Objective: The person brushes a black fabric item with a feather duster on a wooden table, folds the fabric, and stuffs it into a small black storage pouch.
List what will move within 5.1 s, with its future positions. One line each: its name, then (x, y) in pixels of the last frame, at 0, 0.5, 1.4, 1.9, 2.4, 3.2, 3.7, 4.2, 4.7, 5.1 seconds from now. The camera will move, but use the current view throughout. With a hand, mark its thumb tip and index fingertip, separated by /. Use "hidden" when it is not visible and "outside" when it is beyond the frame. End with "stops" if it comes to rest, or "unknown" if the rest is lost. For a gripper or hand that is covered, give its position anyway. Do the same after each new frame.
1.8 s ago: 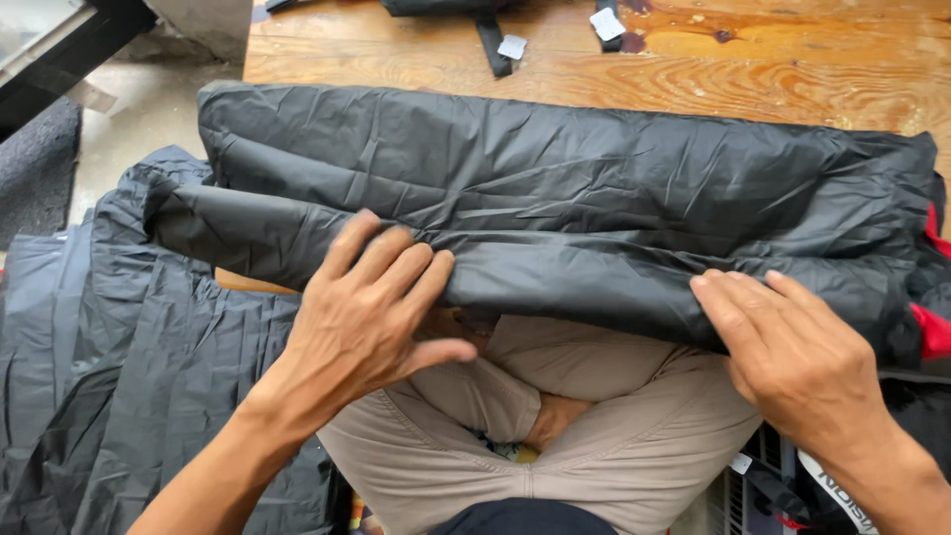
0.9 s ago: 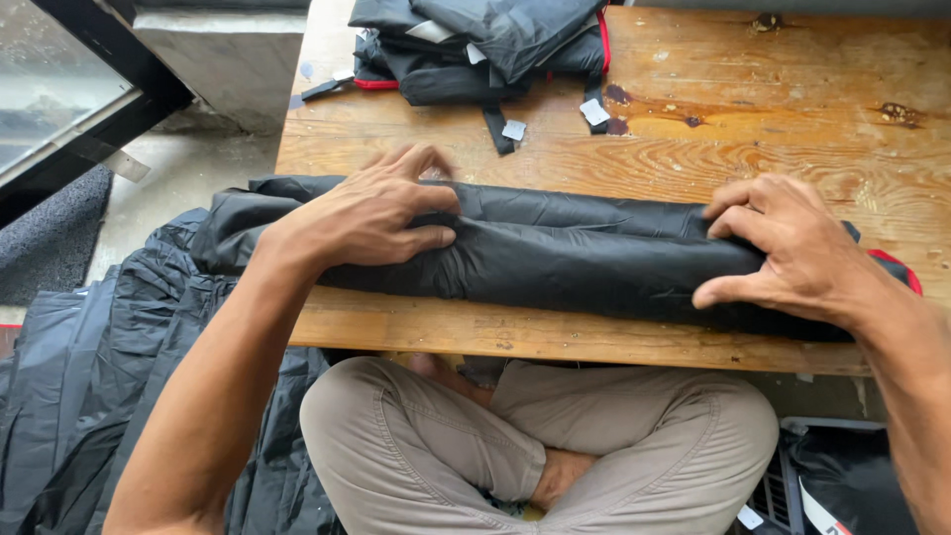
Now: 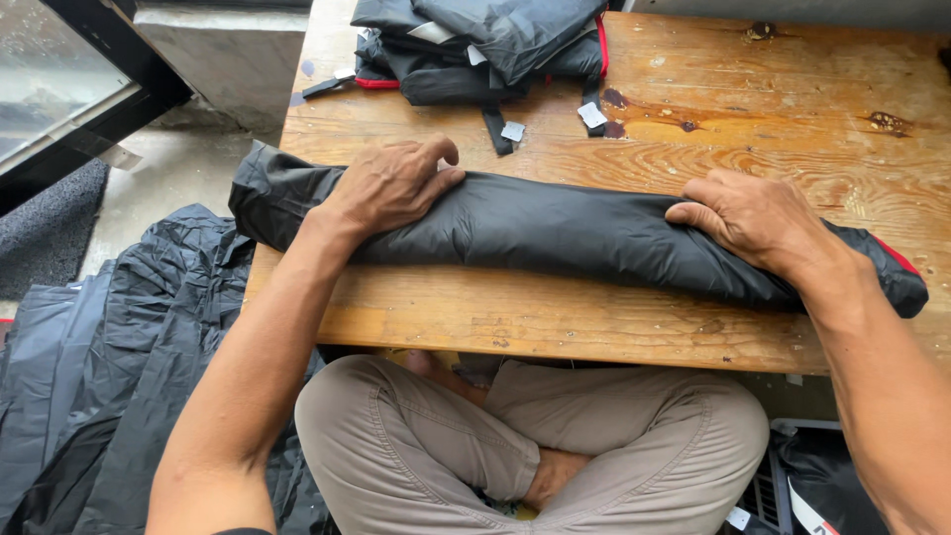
black fabric cover with red patch: (565, 227) (573, 230) (524, 228) (524, 221) (458, 205) (453, 217) (469, 230) (483, 233) (604, 190) (597, 181)
left hand: (462, 184)/(445, 175) (456, 189)/(432, 192) (650, 243)/(661, 202) (646, 248)/(665, 202) (579, 193)/(593, 164) (574, 226)/(586, 211) (545, 222)/(539, 170) (464, 282)/(371, 268) (579, 279)/(489, 161) (582, 283)/(581, 185)
right hand: (679, 223)/(693, 217) (697, 202)/(713, 231) (828, 299)/(868, 335) (738, 226)/(885, 265) (590, 251)/(578, 213) (591, 281)/(569, 240) (496, 278)/(554, 192) (511, 245)/(529, 210) (562, 291)/(561, 243) (609, 267)/(609, 270)

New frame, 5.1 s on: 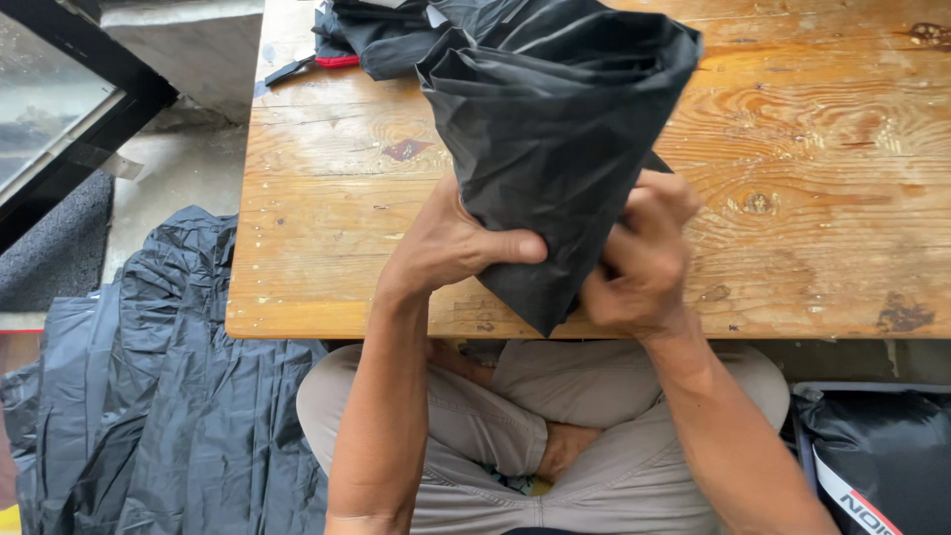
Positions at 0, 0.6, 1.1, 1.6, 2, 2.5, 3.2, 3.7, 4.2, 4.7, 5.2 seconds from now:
black fabric cover with red patch: (557, 149) (570, 243) (559, 251) (546, 245) (544, 237) (538, 284) (508, 269) (524, 270) (531, 275) (525, 271) (516, 250)
left hand: (545, 265)/(538, 156) (597, 200)/(519, 123) (593, 150)/(578, 137) (545, 132)/(515, 128) (559, 124)/(522, 135) (517, 429)/(503, 322) (495, 273)/(465, 241) (490, 218)/(477, 228) (488, 212)/(478, 212) (489, 190)/(478, 215) (480, 175)/(478, 209)
right hand: (582, 242)/(583, 245) (611, 159)/(625, 124) (594, 152)/(599, 105) (580, 138)/(612, 115) (572, 135)/(600, 114) (597, 358)/(658, 330) (531, 248)/(571, 232) (534, 210)/(555, 202) (519, 182)/(548, 222) (533, 172)/(557, 215) (516, 172)/(547, 218)

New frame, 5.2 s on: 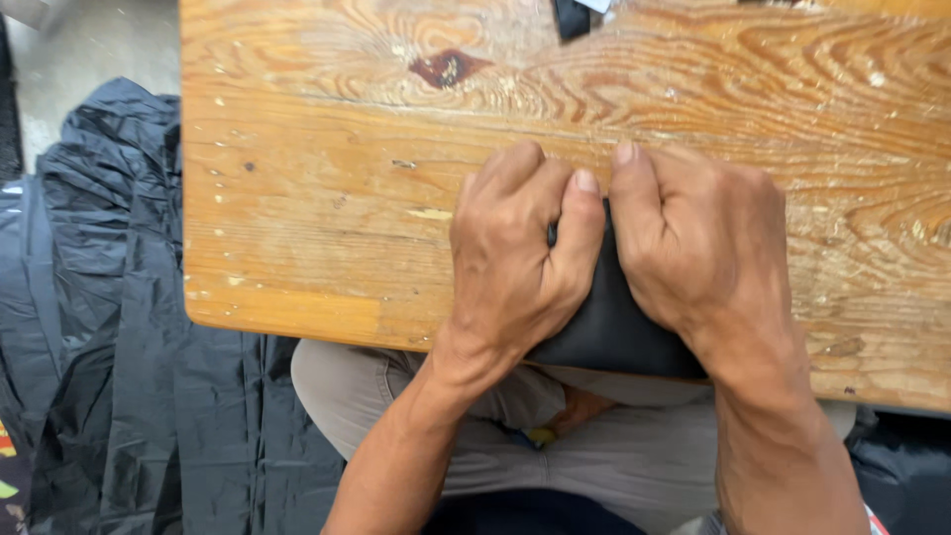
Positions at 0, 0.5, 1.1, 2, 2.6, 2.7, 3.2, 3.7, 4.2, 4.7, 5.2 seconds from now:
black fabric cover with red patch: (612, 297) (636, 310) (652, 304) (643, 274) (661, 299) (658, 307) (640, 338) (646, 363) (687, 385) (667, 418) (659, 426)
black pouch with red zipper: outside outside outside outside (439, 89) (416, 96) (471, 102) (580, 135) (563, 168) (582, 131) (564, 95)
left hand: (587, 181)/(567, 228) (635, 206)/(595, 253) (724, 138)/(719, 138) outside (513, 231)/(440, 189) (471, 218)/(450, 216) (501, 258)/(502, 230) (532, 359)/(557, 330) (572, 434)/(571, 427) (648, 388)/(632, 350) (651, 464)/(685, 469)
right hand: (629, 155)/(658, 234) (603, 345)/(646, 257) (650, 314)/(632, 193) (682, 311)/(663, 232) (683, 346)/(740, 291) (671, 352)/(740, 297) (649, 441)/(745, 341) (713, 376)/(746, 260) (654, 411)/(777, 383) (641, 417)/(752, 428) (648, 398)/(731, 377)

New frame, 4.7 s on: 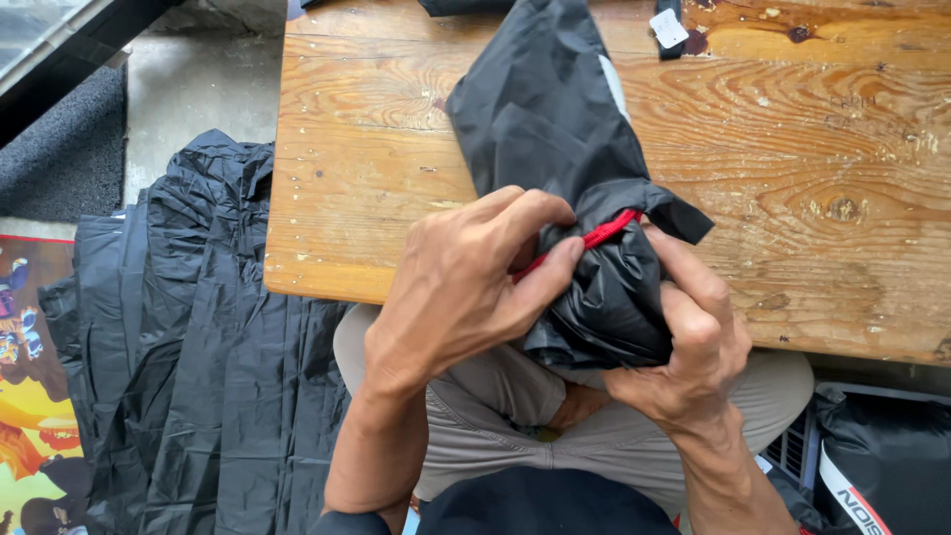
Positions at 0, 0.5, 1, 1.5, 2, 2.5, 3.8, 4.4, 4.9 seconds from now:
black fabric cover with red patch: (609, 305) (611, 325) (624, 287) (597, 312) (602, 315) (607, 325) hidden hidden hidden
black pouch with red zipper: (550, 134) (537, 113) (561, 115) (553, 121) (574, 146) (570, 177) (613, 273) (583, 241) (604, 260)
left hand: (577, 249)/(569, 231) (577, 284)/(595, 283) (591, 275)/(595, 258) (605, 277)/(622, 262) (620, 273)/(515, 150) (611, 277)/(558, 189) (658, 236)/(635, 159) (642, 213)/(622, 164) (659, 210)/(611, 211)
right hand: (594, 312)/(659, 298) (606, 312)/(651, 277) (623, 280)/(665, 255) (627, 254)/(653, 259) (675, 227)/(662, 256) (633, 332)/(655, 232) (620, 242)/(622, 207) (698, 259)/(762, 227) (607, 362)/(657, 349)

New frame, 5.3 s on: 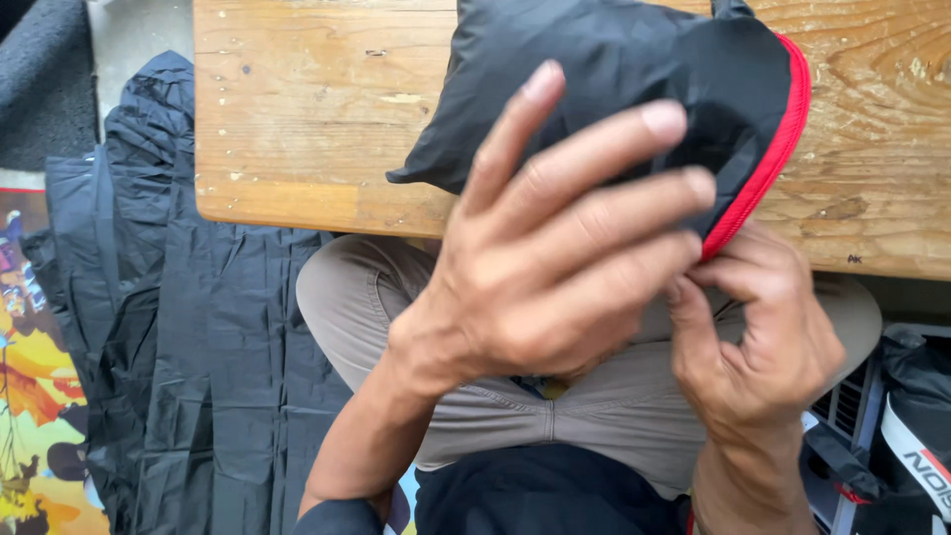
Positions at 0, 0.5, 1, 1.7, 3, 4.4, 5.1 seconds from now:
black pouch with red zipper: (609, 97) (626, 109) (651, 166) (724, 283) outside outside outside
left hand: (666, 258)/(692, 232) (708, 311)/(736, 273) (669, 418)/(723, 349) (761, 527)/(775, 524) outside outside outside
right hand: (681, 278)/(695, 272) (728, 308)/(748, 306) (821, 287)/(836, 282) (855, 380)/(864, 156) outside (667, 2)/outside outside

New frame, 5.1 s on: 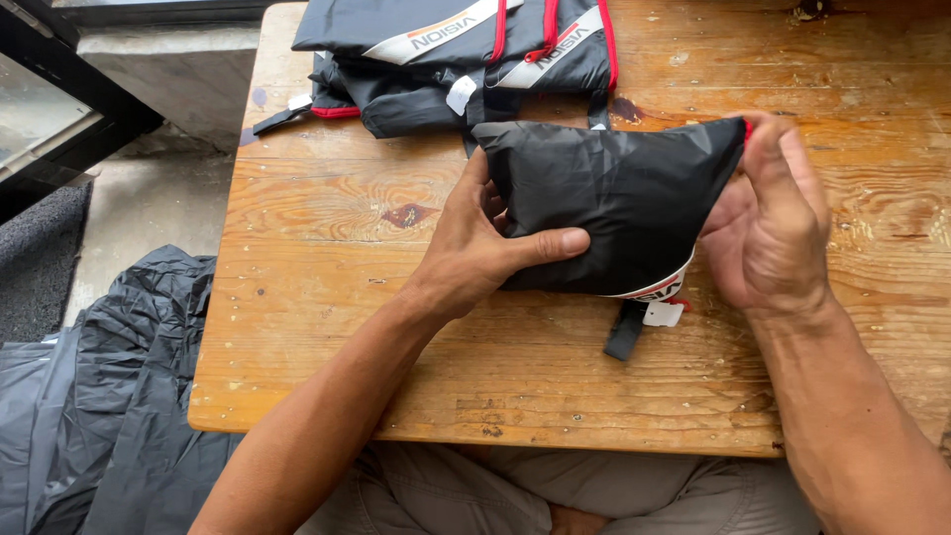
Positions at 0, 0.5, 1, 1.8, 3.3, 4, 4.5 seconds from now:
black pouch with red zipper: (609, 205) (610, 210) (606, 203) (609, 213) (602, 208) (610, 188) (609, 254)
left hand: (582, 249)/(541, 167) (569, 211)/(555, 178) (580, 248)/(557, 171) (586, 251)/(562, 171) (594, 248)/(545, 168) (575, 252)/(555, 189) (581, 249)/(562, 234)
right hand: (766, 145)/(731, 133) (624, 243)/(622, 190) (652, 224)/(623, 169) (675, 212)/(628, 171) (634, 204)/(639, 170) (604, 261)/(616, 205) (630, 221)/(635, 231)

